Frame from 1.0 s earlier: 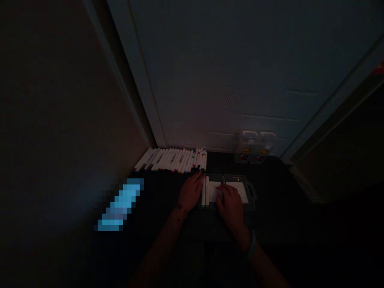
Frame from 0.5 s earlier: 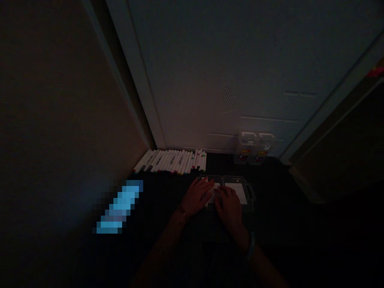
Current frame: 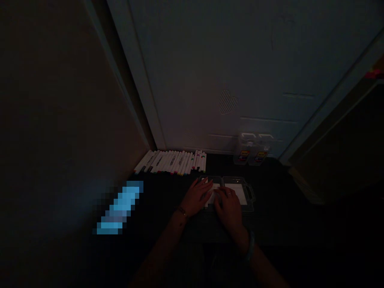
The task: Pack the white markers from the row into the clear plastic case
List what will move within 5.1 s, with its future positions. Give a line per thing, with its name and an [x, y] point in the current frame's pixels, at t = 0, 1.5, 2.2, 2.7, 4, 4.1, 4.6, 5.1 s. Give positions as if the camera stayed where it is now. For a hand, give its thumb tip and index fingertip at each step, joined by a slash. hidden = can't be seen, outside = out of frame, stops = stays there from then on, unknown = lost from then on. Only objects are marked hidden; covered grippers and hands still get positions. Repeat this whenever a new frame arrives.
white marker: [204, 162] [204, 161] [209, 161] [211, 159] [206, 176] [205, 178] [208, 178] [219, 178]
left hand: [211, 193]/[216, 185] [209, 195]/[214, 187] [209, 195]/[215, 186] [211, 194]/[215, 185] [206, 172]/[205, 163] [204, 171]/[204, 163] [200, 170]/[197, 161] [210, 181]/[210, 176]
right hand: [218, 198]/[216, 190] [207, 167]/[210, 167] [212, 164]/[213, 168] [217, 168]/[215, 171] [208, 197]/[203, 191] [206, 200]/[202, 193] [216, 190]/[215, 184] [237, 182]/[235, 176]

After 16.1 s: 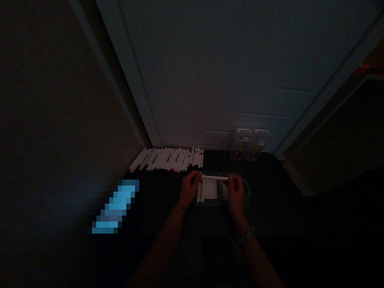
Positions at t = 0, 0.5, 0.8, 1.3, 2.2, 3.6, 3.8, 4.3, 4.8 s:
right hand: [231, 178]/[229, 178] [231, 177]/[229, 179] [229, 178]/[226, 177] [229, 177]/[226, 178] [229, 178]/[226, 178] [228, 178]/[225, 178] [228, 177]/[224, 179] [226, 177]/[223, 177] [225, 177]/[222, 175]

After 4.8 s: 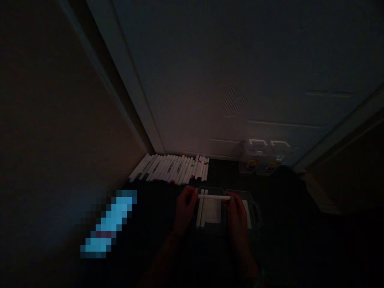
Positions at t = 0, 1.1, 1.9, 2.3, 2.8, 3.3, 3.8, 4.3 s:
white marker: [214, 197] [213, 200] [222, 211] [222, 209] [222, 203] [218, 200] [224, 208] [218, 206]
left hand: [197, 190]/[197, 194] [205, 194]/[213, 188] [221, 215]/[226, 203] [220, 212]/[225, 201] [221, 209]/[223, 196] [200, 198]/[199, 191] [216, 212]/[221, 206] [216, 211]/[219, 205]
right hand: [232, 198]/[228, 194] [219, 210]/[214, 198] [219, 211]/[214, 204] [218, 211]/[213, 205] [218, 210]/[215, 205] [227, 207]/[226, 201] [228, 212]/[227, 204] [219, 214]/[217, 208]

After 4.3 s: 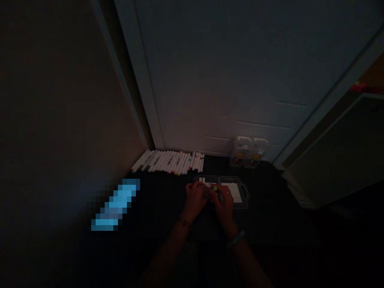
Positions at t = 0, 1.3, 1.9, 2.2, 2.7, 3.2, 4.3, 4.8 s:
white marker: [212, 189] [207, 183] [221, 177] [218, 184] [207, 191] stops
left hand: [210, 195]/[213, 190] [194, 178]/[196, 181] [196, 181]/[199, 175] [199, 184]/[202, 177] [199, 187]/[203, 179] [201, 187]/[206, 180] stops
right hand: [213, 192]/[211, 188] [221, 188]/[220, 183] [234, 185]/[230, 181] [223, 193]/[222, 187] [209, 204]/[207, 196] [208, 204]/[205, 199] [212, 199]/[211, 190] [212, 199]/[211, 190]

